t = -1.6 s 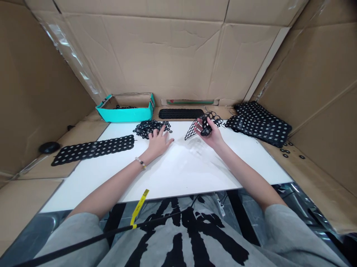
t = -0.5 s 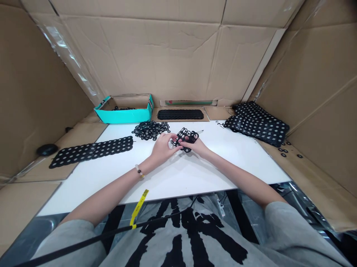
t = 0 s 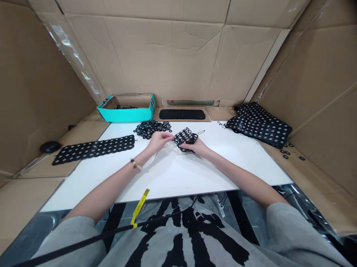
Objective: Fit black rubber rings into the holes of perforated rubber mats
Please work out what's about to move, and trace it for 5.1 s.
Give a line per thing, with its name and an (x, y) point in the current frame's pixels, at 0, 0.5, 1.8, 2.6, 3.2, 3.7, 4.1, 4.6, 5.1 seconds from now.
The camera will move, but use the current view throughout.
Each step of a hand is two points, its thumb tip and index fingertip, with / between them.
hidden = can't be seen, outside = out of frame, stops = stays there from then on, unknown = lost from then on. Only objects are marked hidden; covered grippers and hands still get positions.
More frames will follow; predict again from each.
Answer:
left hand: (172, 136)/(172, 137) (173, 137)/(172, 135) (162, 128)/(163, 130) (163, 129)/(163, 130) (181, 144)/(179, 143) (160, 129)/(160, 124) (182, 147)/(180, 143) stops

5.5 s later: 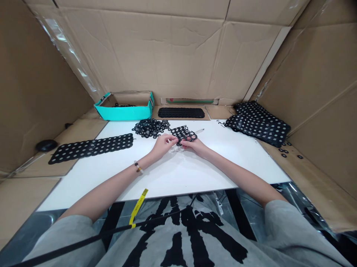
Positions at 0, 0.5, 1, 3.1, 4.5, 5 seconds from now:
black rubber lattice sheet: (183, 134) (183, 134) (183, 135) hidden (179, 112) (179, 110)
left hand: (178, 140)/(178, 142) (177, 138)/(177, 141) (176, 137)/(176, 138) (116, 198)/(130, 174) stops

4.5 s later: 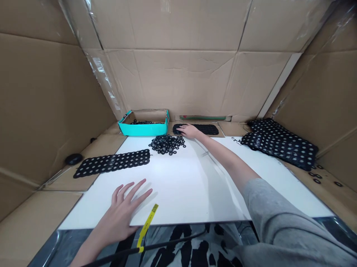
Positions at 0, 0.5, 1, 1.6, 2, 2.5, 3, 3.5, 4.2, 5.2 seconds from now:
black perforated rubber mat: (113, 162) (113, 162) (113, 162) (113, 162) (113, 162) (113, 162) (114, 163) (128, 167) (170, 169) (171, 169)
white pen-shaped tool: (208, 152) (208, 152) (208, 152) (208, 152) (208, 152) (208, 152) (209, 153) (218, 148) (235, 157) (230, 161)
left hand: (138, 218)/(151, 192) (136, 218)/(152, 192) (140, 218)/(152, 192) (139, 218)/(152, 192) (141, 218)/(151, 193) (138, 207)/(145, 182) (141, 154)/(140, 148) (151, 164)/(148, 163) (200, 160)/(197, 160) (201, 161)/(200, 161)
right hand: (181, 134)/(178, 129) (194, 119)/(195, 116) (178, 131)/(178, 128) (180, 130)/(179, 128) (172, 128)/(181, 125) (188, 126)/(192, 121) (217, 151)/(211, 152) (213, 148)/(209, 147) (210, 153)/(206, 150) (207, 159)/(204, 159)

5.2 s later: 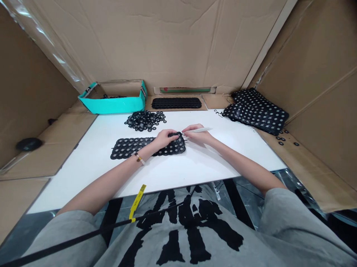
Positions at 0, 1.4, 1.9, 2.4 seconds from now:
white pen-shaped tool: (197, 131) (197, 130) (194, 136) (218, 105)
right hand: (185, 133)/(183, 134) (184, 135)/(187, 135) (184, 134)/(185, 137) (200, 109)/(193, 103)

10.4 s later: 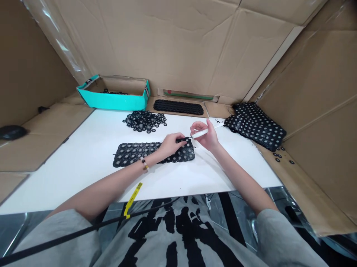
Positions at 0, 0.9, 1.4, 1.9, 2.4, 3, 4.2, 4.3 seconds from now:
white pen-shaped tool: (205, 131) (199, 144) (199, 155) (203, 145) (199, 147) (206, 132) stops
right hand: (207, 116)/(195, 127) (195, 129)/(176, 138) (186, 158)/(173, 156) (200, 129)/(188, 149) (190, 139)/(187, 157) (197, 125)/(192, 134) (195, 129)/(194, 139) (196, 128)/(194, 139)

